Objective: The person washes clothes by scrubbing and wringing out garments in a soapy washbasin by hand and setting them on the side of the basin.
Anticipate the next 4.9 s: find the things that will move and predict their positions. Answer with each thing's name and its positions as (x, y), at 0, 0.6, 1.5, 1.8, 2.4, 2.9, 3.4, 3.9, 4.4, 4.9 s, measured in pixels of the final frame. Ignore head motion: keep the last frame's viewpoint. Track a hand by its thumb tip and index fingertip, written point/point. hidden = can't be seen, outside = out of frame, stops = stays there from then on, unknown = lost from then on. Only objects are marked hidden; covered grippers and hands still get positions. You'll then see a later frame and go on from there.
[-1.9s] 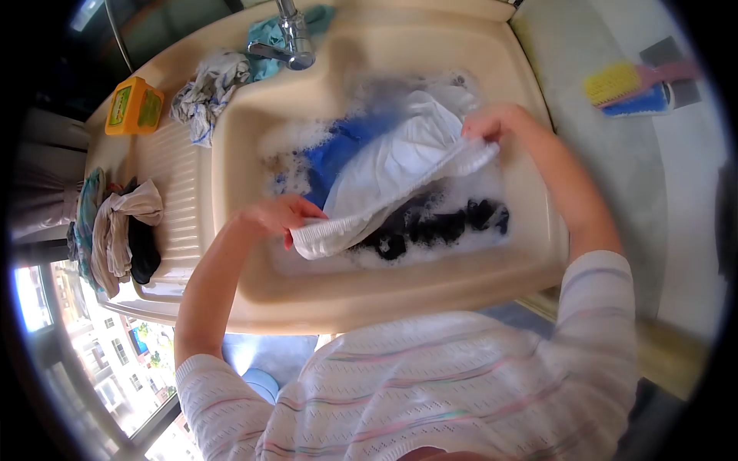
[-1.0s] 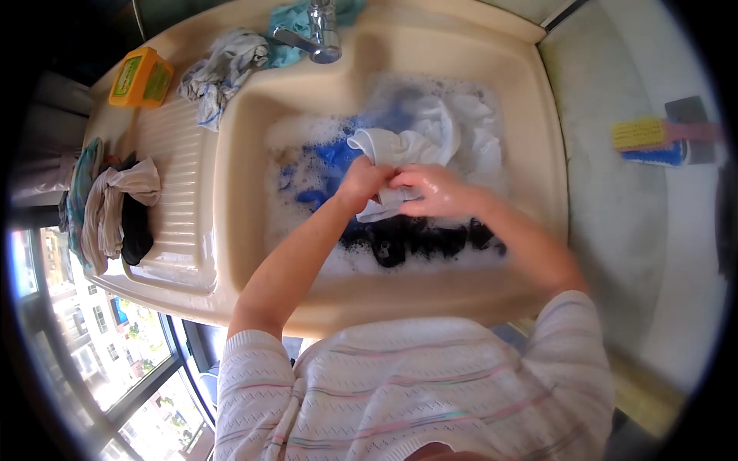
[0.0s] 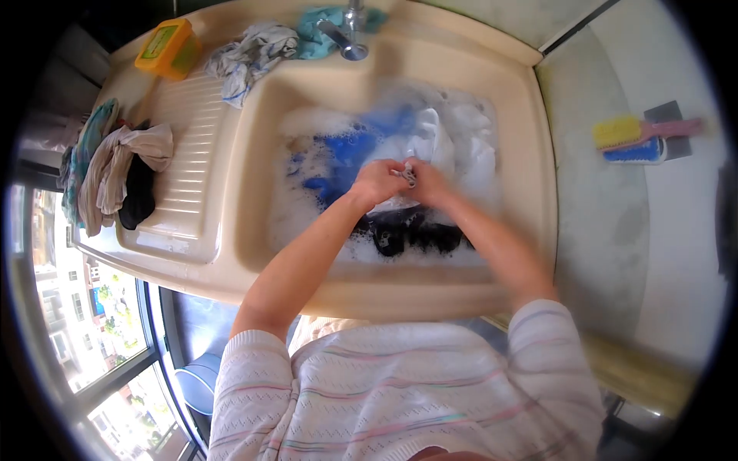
large white garment: (427, 152) (531, 78) (442, 121) (456, 121) (537, 79) (412, 163) (440, 131) (506, 111) (481, 134) (455, 136)
left hand: (402, 182)/(399, 167) (374, 164)/(379, 156) (383, 174)/(386, 166) (386, 181)/(387, 158) (497, 155)/(483, 113) (382, 178)/(373, 169) (433, 137)/(434, 115) (530, 13)/(536, 20) (442, 158)/(471, 170) (466, 173)/(423, 126)

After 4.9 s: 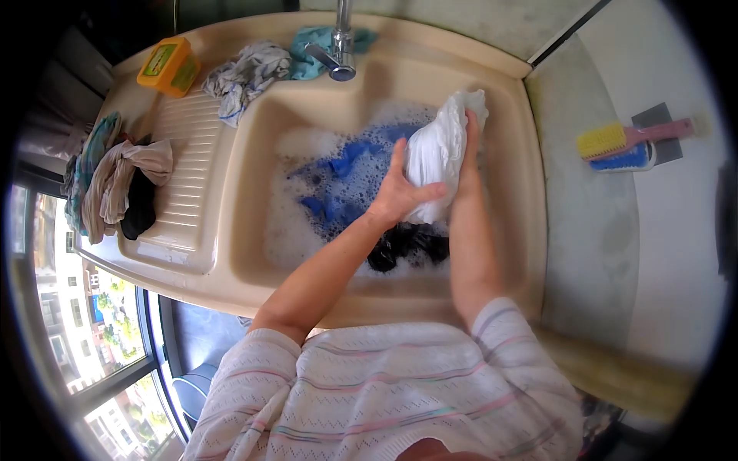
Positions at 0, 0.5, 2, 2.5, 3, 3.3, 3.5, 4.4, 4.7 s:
large white garment: (439, 152) (439, 146) (418, 156) (407, 104) (395, 134) (400, 156) (401, 165) (400, 205) (440, 170)
left hand: (448, 188)/(408, 144) (433, 167)/(448, 173) (396, 210)/(390, 193) (334, 130)/(354, 129) (306, 126)/(340, 119) (362, 125)/(360, 115) (451, 205)/(446, 187) (448, 236)/(455, 226) (437, 209)/(426, 175)
right hand: (463, 109)/(447, 108) (474, 100)/(449, 94) (442, 90)/(443, 90) (460, 53)/(469, 51) (446, 99)/(452, 92) (443, 137)/(436, 135) (408, 164)/(397, 156) (346, 180)/(349, 179) (411, 141)/(409, 142)

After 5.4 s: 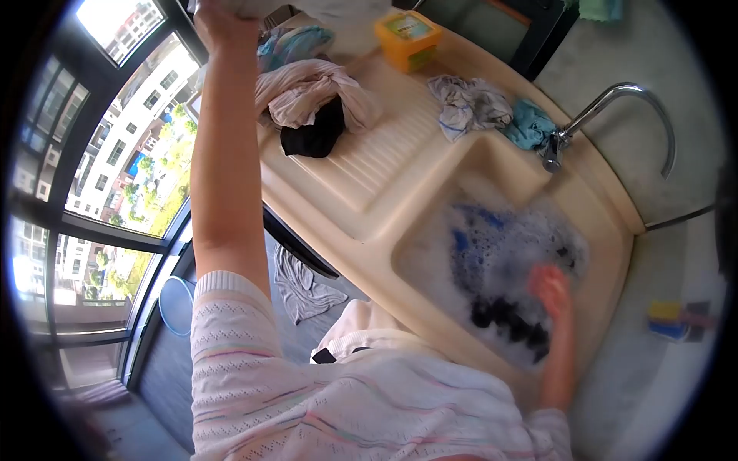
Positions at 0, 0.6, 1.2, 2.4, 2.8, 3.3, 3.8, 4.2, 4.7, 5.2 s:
large white garment: (294, 9) (268, 35) stops
small white cloth: hidden hidden hidden (534, 305) (530, 311) (579, 315) (580, 302) (533, 295) (540, 300) (552, 303)
beige sock: hidden hidden hidden (542, 277) (542, 277) (542, 277) (542, 277) (528, 275) (523, 246) (532, 249)
blue garment: (473, 230) (473, 230) (473, 230) (529, 254) (545, 264) (517, 258) (550, 275) stops
black garment: (507, 323) (507, 323) (507, 323) (529, 304) (548, 312) stops
left hand: outside (202, 81)/(192, 77) (498, 234)/(509, 214) (513, 247)/(513, 237) (520, 269)/(530, 262) (496, 285)/(500, 279) (500, 290)/(504, 293) (515, 269)/(511, 263) (509, 241)/(511, 237) (512, 226)/(512, 225)
right hand: (546, 279)/(545, 272) (500, 292)/(504, 286) (550, 283)/(560, 277) (499, 341)/(503, 328) (524, 321)/(534, 308) (596, 314)/(596, 307) (596, 301)/(595, 292) (525, 310)/(525, 300) (549, 288)/(550, 280) (544, 257)/(537, 258)

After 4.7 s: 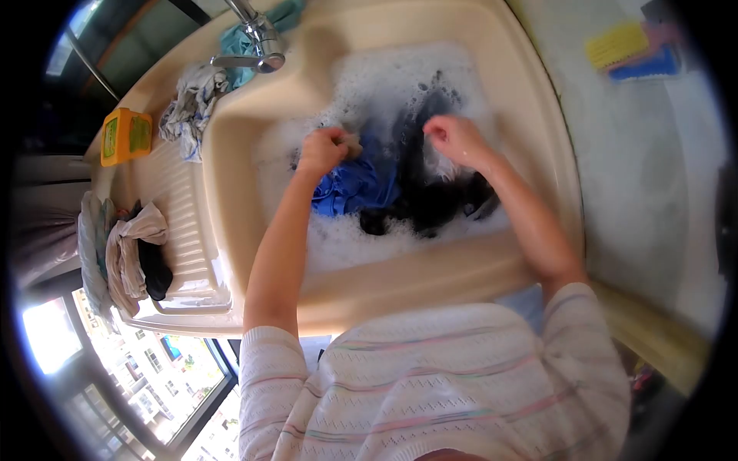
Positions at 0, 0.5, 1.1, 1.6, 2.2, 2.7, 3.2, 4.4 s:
small white cloth: (442, 159) (457, 148) stops
beige sock: (351, 145) (352, 144) (349, 142) (377, 129) (354, 168) (349, 143) (352, 164) (353, 165)
left hand: (343, 149)/(344, 140) (319, 145)/(325, 137) (328, 138)/(337, 133) (337, 141)/(350, 143) (336, 142)/(345, 140) (320, 138)/(336, 137) (327, 142)/(342, 141) (336, 138)/(351, 131)
right hand: (434, 142)/(428, 130) (388, 124)/(388, 129) (372, 129)/(368, 115) (400, 121)/(397, 118) (330, 128)/(329, 126) (358, 121)/(365, 115) (323, 133)/(330, 142) (323, 126)/(333, 135)

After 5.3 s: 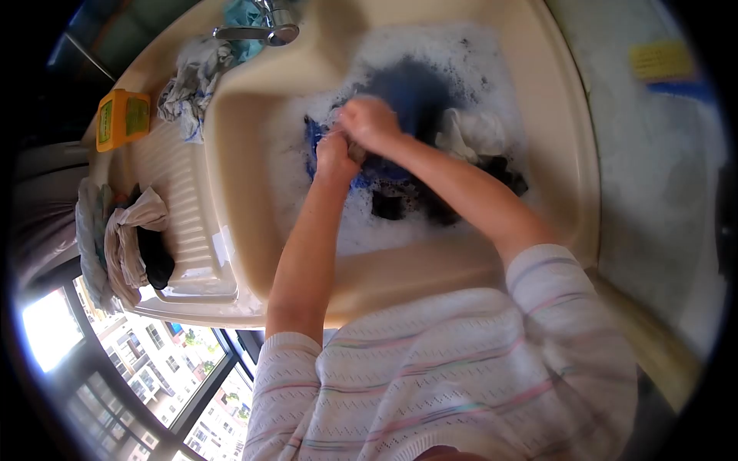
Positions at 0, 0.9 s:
beige sock: (356, 150) (379, 100)
left hand: (331, 124)/(345, 122) (367, 118)/(375, 113)
right hand: (344, 114)/(355, 114) (384, 105)/(382, 102)

